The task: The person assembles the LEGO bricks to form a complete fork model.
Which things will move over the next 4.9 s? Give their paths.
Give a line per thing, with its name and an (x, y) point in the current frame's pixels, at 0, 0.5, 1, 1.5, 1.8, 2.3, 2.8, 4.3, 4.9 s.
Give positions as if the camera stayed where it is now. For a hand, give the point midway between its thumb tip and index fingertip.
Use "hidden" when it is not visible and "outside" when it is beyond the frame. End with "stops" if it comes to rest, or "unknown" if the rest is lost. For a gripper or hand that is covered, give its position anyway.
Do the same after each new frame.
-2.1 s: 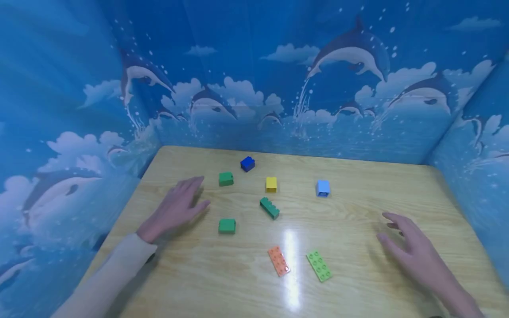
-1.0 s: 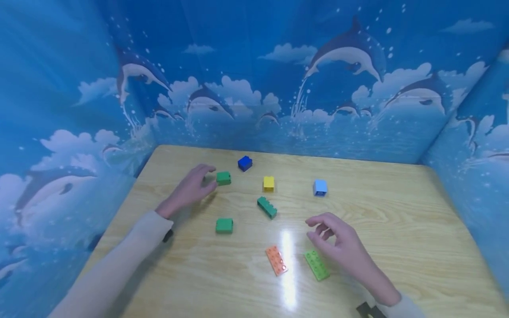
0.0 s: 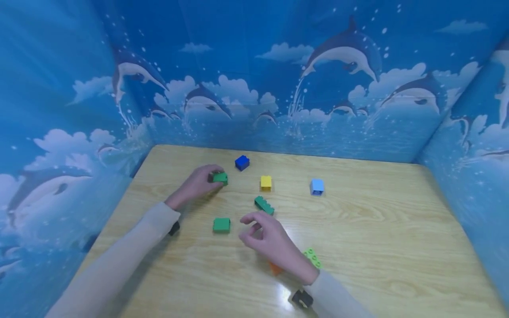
green square LEGO brick: (220, 178) (215, 183) (211, 186) (203, 190) (202, 192) (202, 193) (201, 194) (202, 199) (203, 199)
green square LEGO brick: (222, 225) (222, 225) (221, 225) (221, 227) (218, 225) (215, 197) (209, 190) (200, 189) (199, 189)
left hand: (223, 177) (215, 182) (209, 185) (200, 189) (199, 191) stops
right hand: (239, 229) (220, 224) (218, 226) (218, 229) (217, 226) (216, 200) (212, 191) (200, 187) (200, 185)

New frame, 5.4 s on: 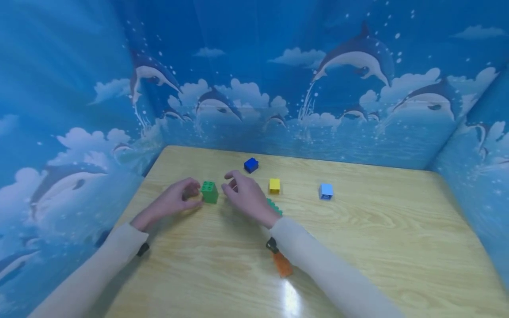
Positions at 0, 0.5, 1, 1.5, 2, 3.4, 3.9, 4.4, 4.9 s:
orange flat LEGO plate: (282, 264) (282, 264) (282, 264) (282, 264) (282, 264) (277, 249) (279, 246) stops
lime green flat LEGO plate: (321, 266) (321, 266) (321, 266) (321, 266) (321, 266) (319, 258) (312, 250) (308, 248) (307, 247)
left hand: (201, 196) (200, 211) (235, 225) (255, 243) (273, 255) (269, 248) stops
right hand: (222, 180) (238, 183) (268, 193) (302, 216) (321, 251) (323, 261) (315, 252) (311, 250) (310, 250)

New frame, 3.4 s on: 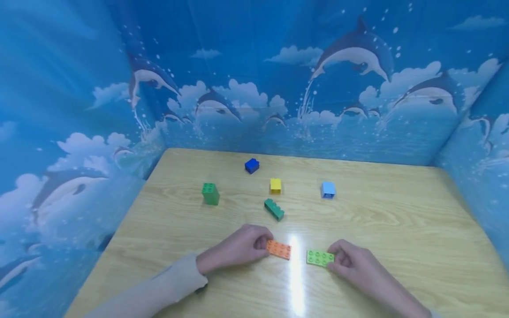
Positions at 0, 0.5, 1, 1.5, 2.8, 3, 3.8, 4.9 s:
lime green flat LEGO plate: (321, 258) (314, 249) (310, 248) stops
right hand: (326, 261) (318, 251) (314, 250) (313, 250) (329, 208) (331, 201) (325, 186) (326, 192)

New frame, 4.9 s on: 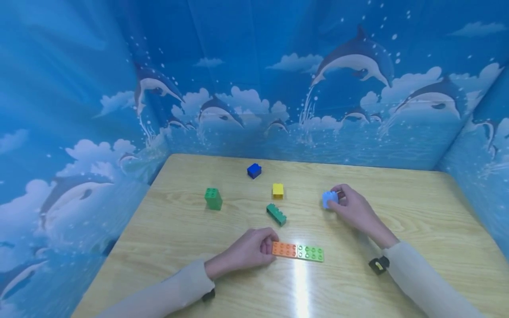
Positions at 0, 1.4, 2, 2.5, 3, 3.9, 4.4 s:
light blue LEGO brick: (330, 200) (325, 236) (321, 250) stops
right hand: (329, 197) (324, 238) (320, 253) stops

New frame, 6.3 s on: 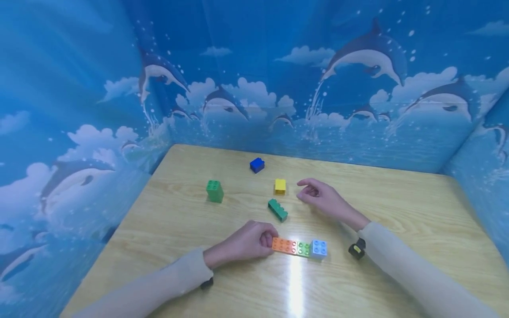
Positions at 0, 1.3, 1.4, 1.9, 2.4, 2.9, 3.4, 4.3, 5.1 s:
yellow LEGO brick: (280, 186) (282, 188) (283, 189) (288, 192) (294, 193) (299, 200) (298, 215) (301, 239) (299, 245)
right hand: (297, 190) (282, 187) (284, 187) (289, 189) (296, 190) (300, 199) (299, 213) (300, 239) (300, 247)

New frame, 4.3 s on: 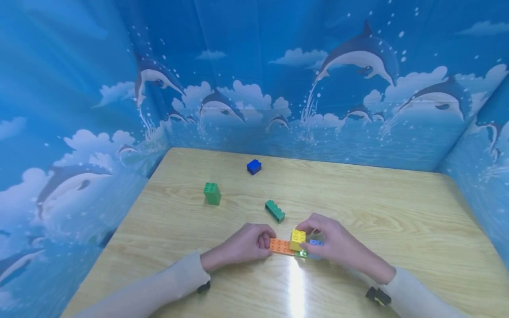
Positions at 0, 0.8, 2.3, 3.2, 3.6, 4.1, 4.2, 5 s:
left hand: (273, 248) (273, 249) (263, 208) (253, 167) (255, 163) stops

